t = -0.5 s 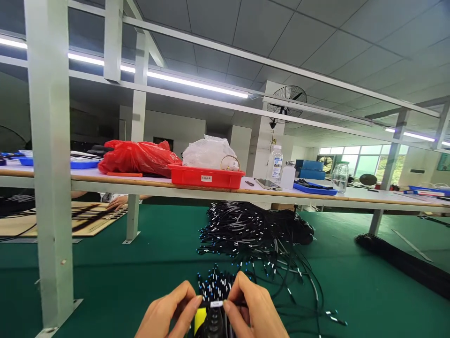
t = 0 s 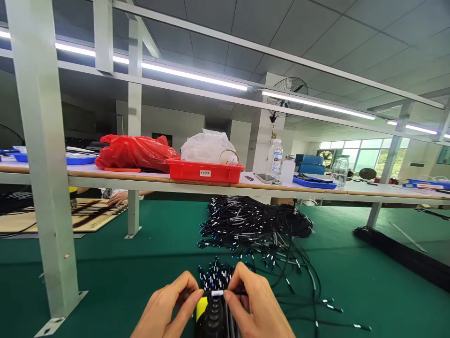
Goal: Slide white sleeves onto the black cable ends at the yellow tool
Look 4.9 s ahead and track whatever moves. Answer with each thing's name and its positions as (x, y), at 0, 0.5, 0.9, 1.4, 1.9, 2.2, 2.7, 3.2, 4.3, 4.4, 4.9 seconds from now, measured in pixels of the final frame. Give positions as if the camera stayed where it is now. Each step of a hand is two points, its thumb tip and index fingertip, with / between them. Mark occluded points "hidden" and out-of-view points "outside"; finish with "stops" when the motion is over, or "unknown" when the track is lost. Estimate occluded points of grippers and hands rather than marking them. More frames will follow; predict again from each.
right hand: (232, 296)/(231, 299) (234, 294)/(230, 307) (231, 296)/(227, 307) (234, 291)/(230, 306) (236, 291)/(231, 301) (235, 291)/(230, 300) (232, 287)/(229, 304) (232, 297)/(230, 310) (232, 295)/(235, 314) (232, 293)/(237, 320) (233, 293)/(240, 325)

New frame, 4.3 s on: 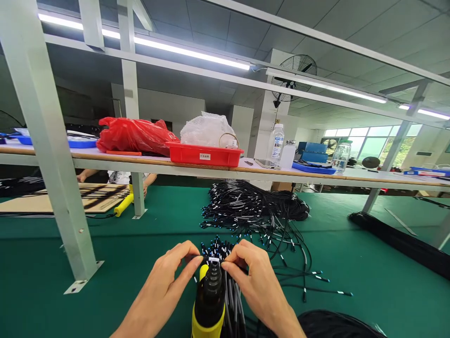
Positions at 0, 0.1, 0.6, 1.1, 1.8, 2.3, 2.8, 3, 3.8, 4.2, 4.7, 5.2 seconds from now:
left hand: (204, 256)/(197, 272) (203, 256)/(193, 278) (202, 262)/(200, 273) (206, 258)/(205, 267) (204, 258)/(205, 260) (206, 257)/(207, 262) (205, 258)/(208, 263) (206, 257)/(207, 263) (202, 254)/(190, 282) (205, 256)/(198, 266) (206, 255)/(192, 280) (208, 257)/(200, 268)
right hand: (228, 261)/(231, 275) (228, 260)/(233, 280) (229, 259)/(234, 283) (229, 255)/(235, 277) (229, 256)/(235, 279) (230, 250)/(233, 277) (229, 249)/(235, 274) (229, 251)/(234, 272) (229, 254)/(234, 283) (227, 255)/(231, 271) (228, 258)/(227, 279) (229, 259)/(230, 270)

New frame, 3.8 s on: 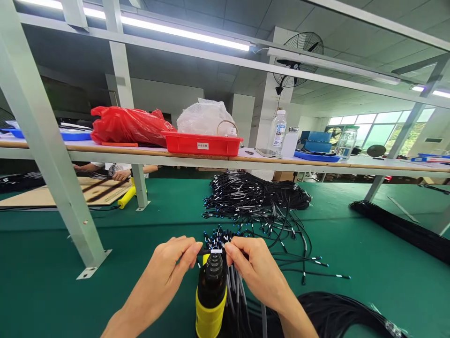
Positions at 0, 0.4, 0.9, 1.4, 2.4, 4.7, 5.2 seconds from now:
black cable with white sleeve: hidden hidden hidden hidden hidden (205, 293) (214, 264)
left hand: (201, 243)/(190, 269) (203, 245)/(198, 254) (205, 243)/(192, 267) (207, 245)/(199, 256) (206, 241)/(201, 251) unknown
right hand: (228, 242)/(233, 269) (226, 243)/(231, 258) (227, 246)/(226, 266) (229, 247)/(229, 257) (228, 245)/(227, 253) (225, 288)/(225, 299) (223, 262)/(228, 267)

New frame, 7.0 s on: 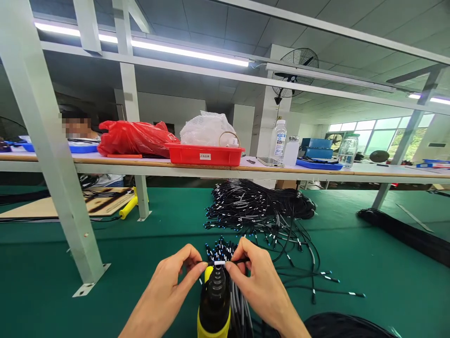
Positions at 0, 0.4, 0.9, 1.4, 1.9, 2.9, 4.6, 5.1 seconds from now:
left hand: (208, 259)/(198, 276) (207, 259)/(200, 272) (203, 255)/(194, 284) (203, 257)/(197, 280) (200, 257)/(197, 275) (202, 254)/(188, 283) unknown
right hand: (232, 264)/(236, 269) (231, 261)/(235, 268) (233, 257)/(231, 275) (233, 259)/(231, 276) (230, 263)/(230, 277) (231, 259)/(232, 282) (271, 298)/(267, 288) outside/(231, 313)

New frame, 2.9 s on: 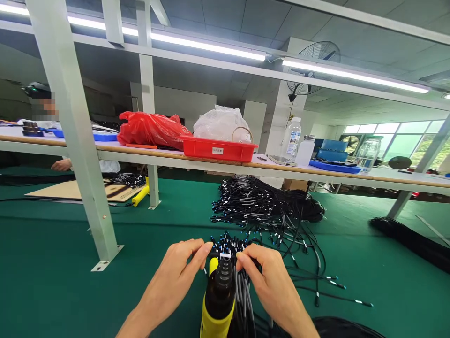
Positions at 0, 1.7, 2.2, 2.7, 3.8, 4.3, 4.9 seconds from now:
black cable with white sleeve: hidden hidden hidden (235, 276) (227, 254) stops
right hand: (240, 251)/(239, 273) (275, 294)/(271, 283) (248, 331)/(238, 302) (250, 273)/(257, 288) (238, 254)/(242, 262) (238, 255)/(240, 261) (241, 254)/(237, 267)

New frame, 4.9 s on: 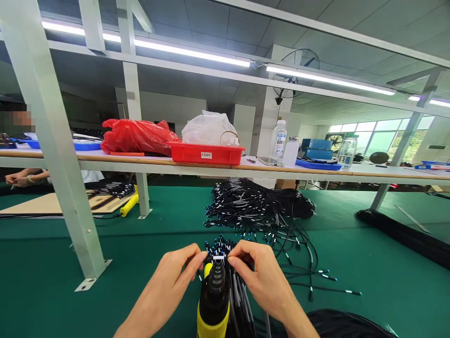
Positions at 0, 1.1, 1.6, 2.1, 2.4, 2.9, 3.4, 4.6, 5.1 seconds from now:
left hand: (208, 250)/(195, 276) (205, 253)/(199, 267) (207, 252)/(202, 263) (207, 250)/(200, 266) (204, 249)/(191, 278) (207, 251)/(202, 263) (205, 251)/(195, 275) outside outside
right hand: (232, 257)/(229, 270) (233, 255)/(229, 267) (234, 258)/(229, 265) (232, 257)/(232, 272) (233, 253)/(233, 277) (232, 258)/(233, 270) (231, 257)/(231, 272) (269, 260)/(271, 255) (273, 282)/(272, 274)

